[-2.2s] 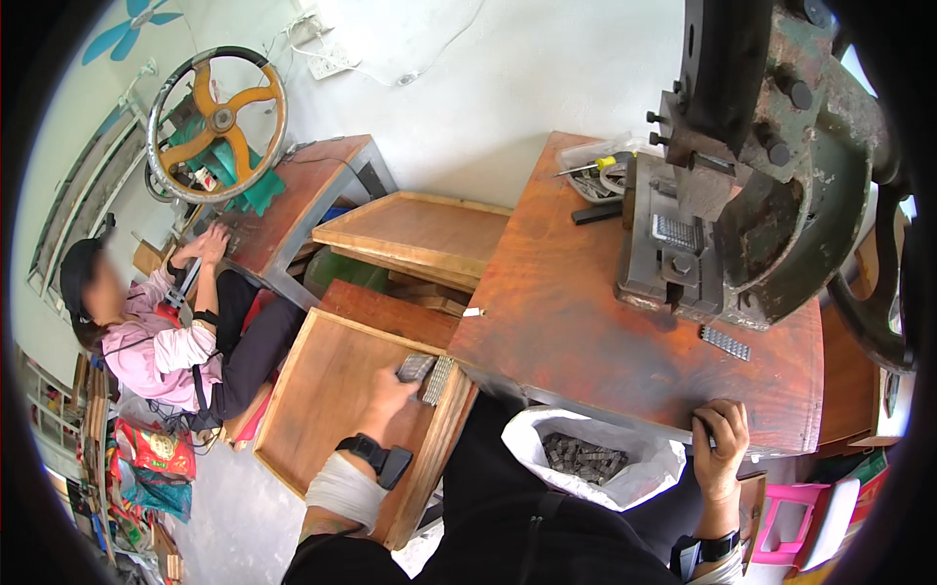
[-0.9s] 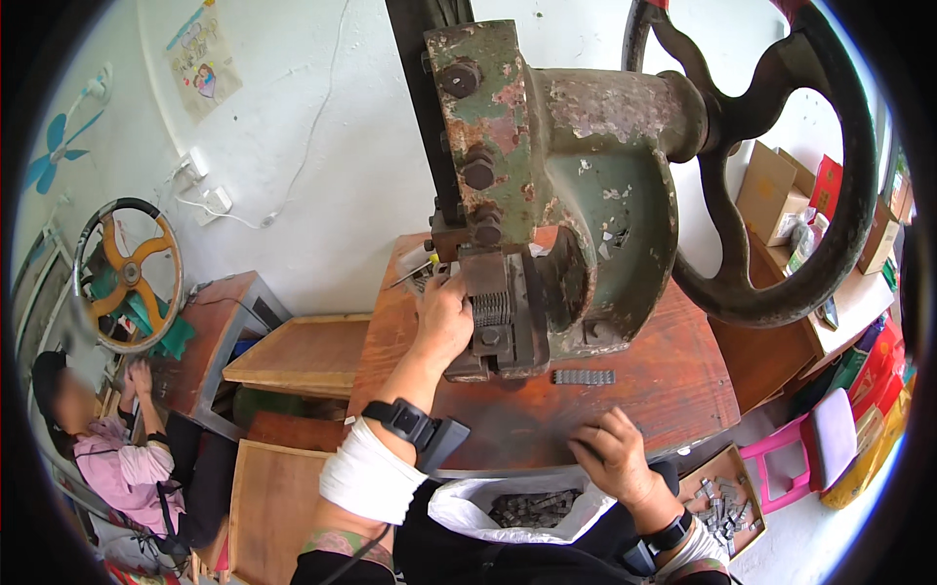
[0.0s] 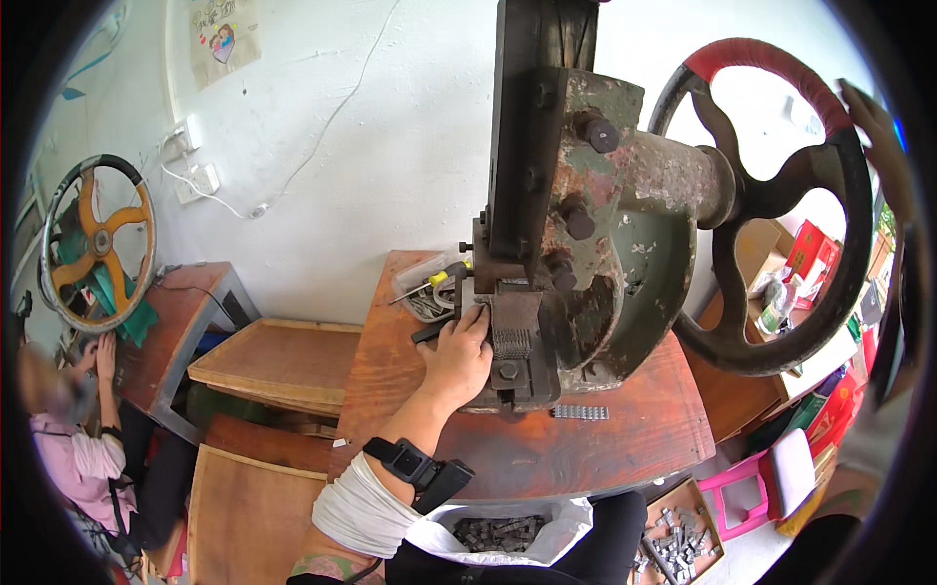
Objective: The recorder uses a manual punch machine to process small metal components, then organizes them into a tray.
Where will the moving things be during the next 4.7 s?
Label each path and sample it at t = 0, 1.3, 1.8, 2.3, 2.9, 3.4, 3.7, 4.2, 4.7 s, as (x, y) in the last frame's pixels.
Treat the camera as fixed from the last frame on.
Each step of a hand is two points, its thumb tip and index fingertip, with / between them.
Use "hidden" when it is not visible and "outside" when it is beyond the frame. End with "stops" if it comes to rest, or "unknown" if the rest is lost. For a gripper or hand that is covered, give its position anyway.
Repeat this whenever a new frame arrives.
stack of metal watch band strips: (509, 342) (509, 342) (486, 321) (416, 407) (451, 451) (469, 443) (430, 492) hidden hidden
left hand: (492, 345)/(493, 311) (481, 341)/(483, 307) (512, 344)/(487, 323) (429, 426)/(405, 404) (460, 473)/(420, 409) (481, 456)/(455, 435) (392, 464)/(443, 478) (412, 512)/(405, 507) (337, 498)/(325, 484)

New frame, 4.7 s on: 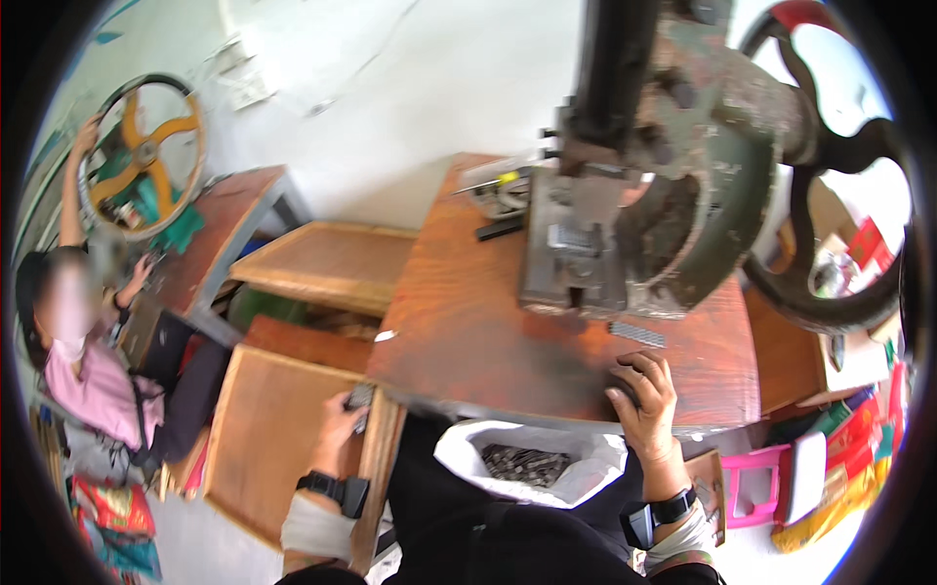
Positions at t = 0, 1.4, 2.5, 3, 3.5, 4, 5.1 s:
stack of metal watch band strips: (359, 399) (515, 338) (486, 344) (499, 339) (487, 336) (478, 335) (529, 355)
left hand: (367, 409)/(358, 394) (498, 358)/(493, 326) (334, 478)/(323, 466) (369, 472)/(366, 458) (360, 458)/(355, 454) (533, 439)/(537, 419) (587, 396)/(592, 383)
right hand: (607, 394)/(618, 372) (628, 353)/(634, 336) (513, 369)/(509, 337) (535, 367)/(525, 341) (503, 361)/(501, 324) (490, 342)/(478, 329) (611, 393)/(609, 382)

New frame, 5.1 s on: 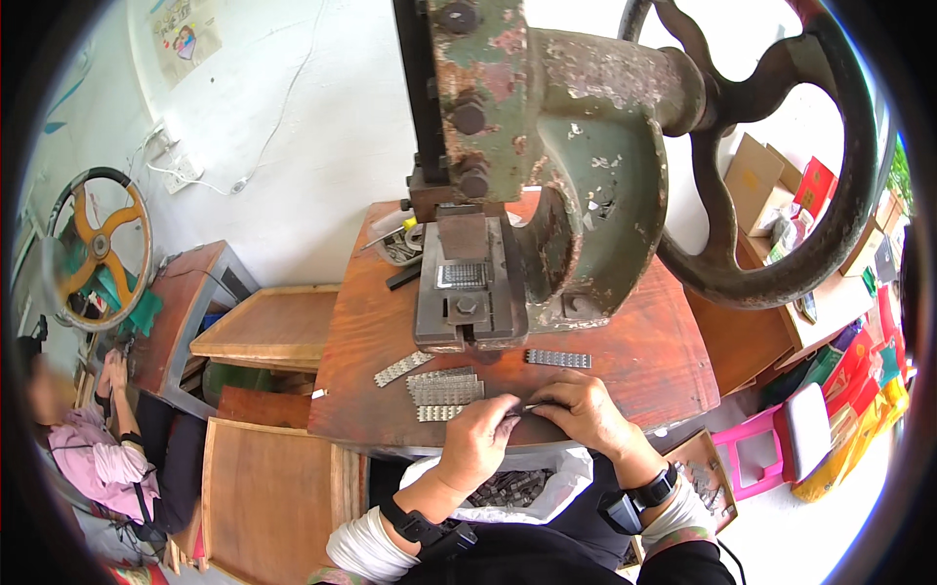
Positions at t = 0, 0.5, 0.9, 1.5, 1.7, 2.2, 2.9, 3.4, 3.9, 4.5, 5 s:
single metal watch band strip: (523, 409) (522, 414) (523, 415) (518, 401) (522, 402) (529, 409) (535, 406) (550, 405) (553, 410) (529, 405) (529, 405)
left hand: (514, 420)/(513, 407) (515, 420)/(515, 392) (516, 420)/(518, 392) (515, 407)/(516, 388) (519, 411)/(521, 397) (524, 413)/(520, 397) (532, 412)/(532, 397) (534, 411)/(534, 402) (536, 414)/(535, 406) (532, 408)/(524, 373) (529, 407)/(524, 373)
right hand: (538, 412)/(533, 402) (536, 415)/(533, 405) (535, 419)/(533, 409) (544, 408)/(545, 398) (546, 407)/(546, 397) (541, 412)/(540, 401) (555, 391)/(558, 374) (612, 201)/(625, 211) (630, 214)/(627, 216) (539, 399)/(539, 392) (535, 400)/(536, 393)

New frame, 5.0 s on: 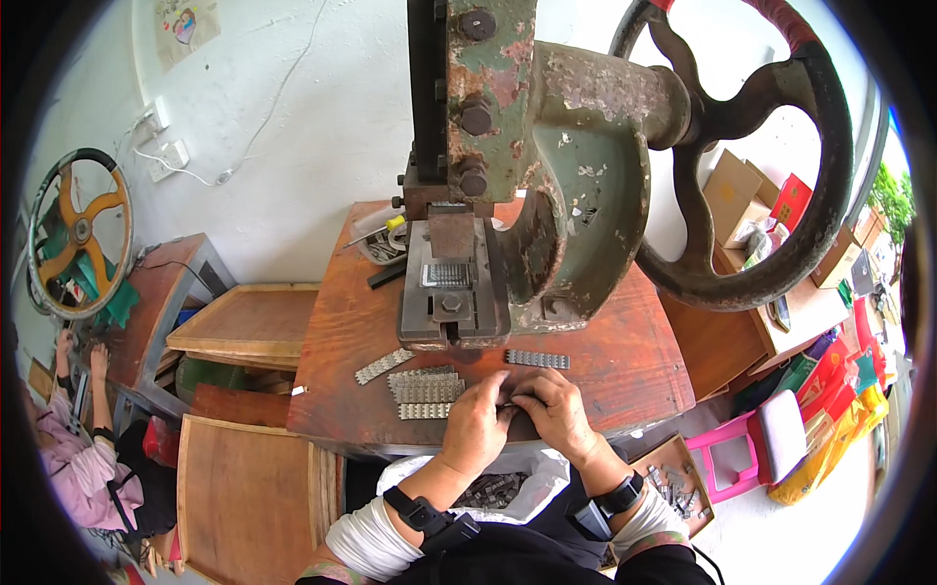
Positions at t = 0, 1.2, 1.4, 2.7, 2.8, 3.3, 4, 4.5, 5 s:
stack of metal watch band strips: (426, 390) (426, 390) (424, 387) (404, 393) (386, 383) (399, 369) (389, 374) stops
single metal watch band strip: (537, 360) (537, 360) (537, 360) (537, 360) (537, 360) (537, 360) (526, 379) (485, 414) (479, 413)
single metal watch band strip: (509, 405) (436, 420) (430, 415) hidden hidden hidden hidden hidden hidden
left hand: (510, 407)/(505, 373) (431, 425)/(428, 413) (421, 421)/(416, 405) (403, 412)/(394, 380) (391, 406)/(381, 377) (403, 391)/(387, 355) (515, 387)/(510, 368) (488, 419)/(486, 409) (484, 417)/(483, 405)
right hand: (516, 400)/(516, 393) (454, 427)/(447, 411) (449, 421)/(449, 401) (425, 410)/(407, 377) (412, 402)/(393, 371) (418, 397)/(410, 349) (528, 389)/(533, 362) (504, 414)/(508, 391) (504, 422)/(499, 406)

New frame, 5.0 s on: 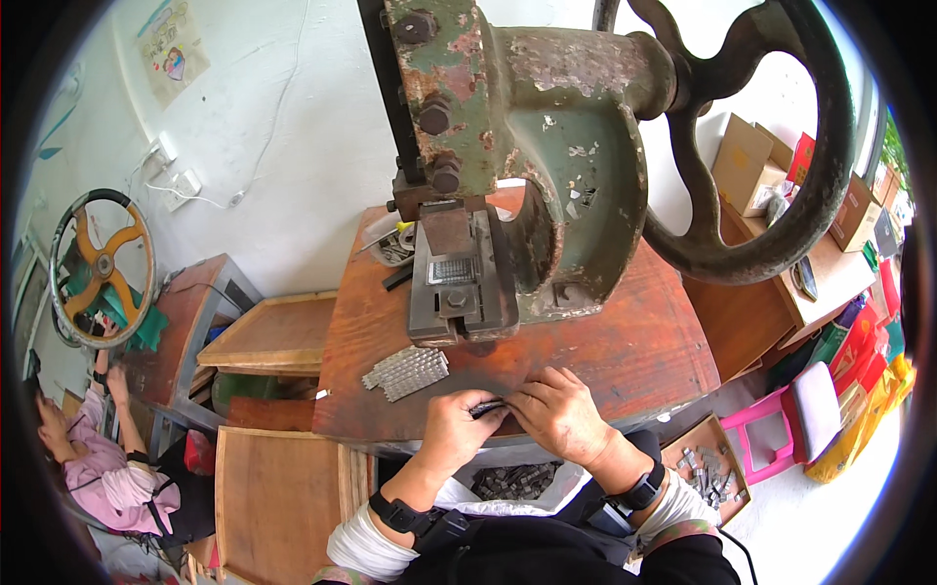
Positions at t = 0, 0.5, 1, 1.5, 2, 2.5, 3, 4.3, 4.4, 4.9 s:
right hand: (519, 413)/(513, 398) (524, 418)/(521, 404) (654, 358)/(658, 351) (594, 303)/(595, 286) (599, 193)/(606, 196) (560, 314)/(560, 308) (513, 398)/(515, 389) (511, 405)/(503, 386) (511, 407)/(503, 385) (506, 408)/(504, 377)

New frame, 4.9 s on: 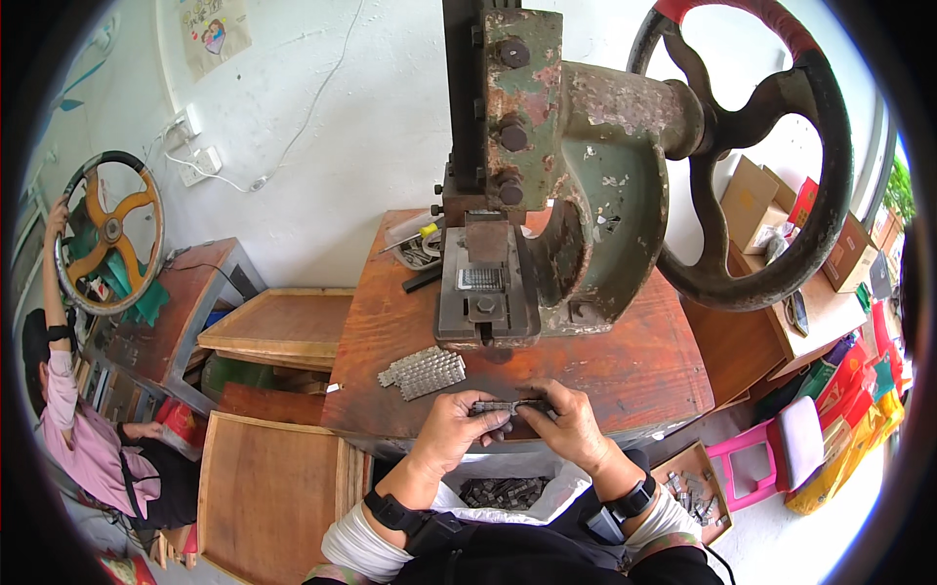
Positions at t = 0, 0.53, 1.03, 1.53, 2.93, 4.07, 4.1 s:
stack of metal watch band strips: (423, 373) (423, 373) (423, 373) (423, 373) (429, 370) (438, 391) (436, 391)
single metal watch band strip: (504, 405) (503, 404) (503, 406) (513, 429) (439, 392) hidden hidden
left hand: (504, 413)/(507, 406) (506, 412)/(508, 405) (503, 413)/(504, 405) (513, 439)/(513, 430) (431, 399)/(414, 389) (434, 410)/(427, 361) (434, 411)/(427, 362)
right hand: (521, 413)/(522, 383) (521, 412)/(517, 394) (519, 410)/(522, 375) (526, 433)/(532, 404) (458, 398)/(459, 388) (457, 410)/(448, 365) (458, 408)/(449, 364)

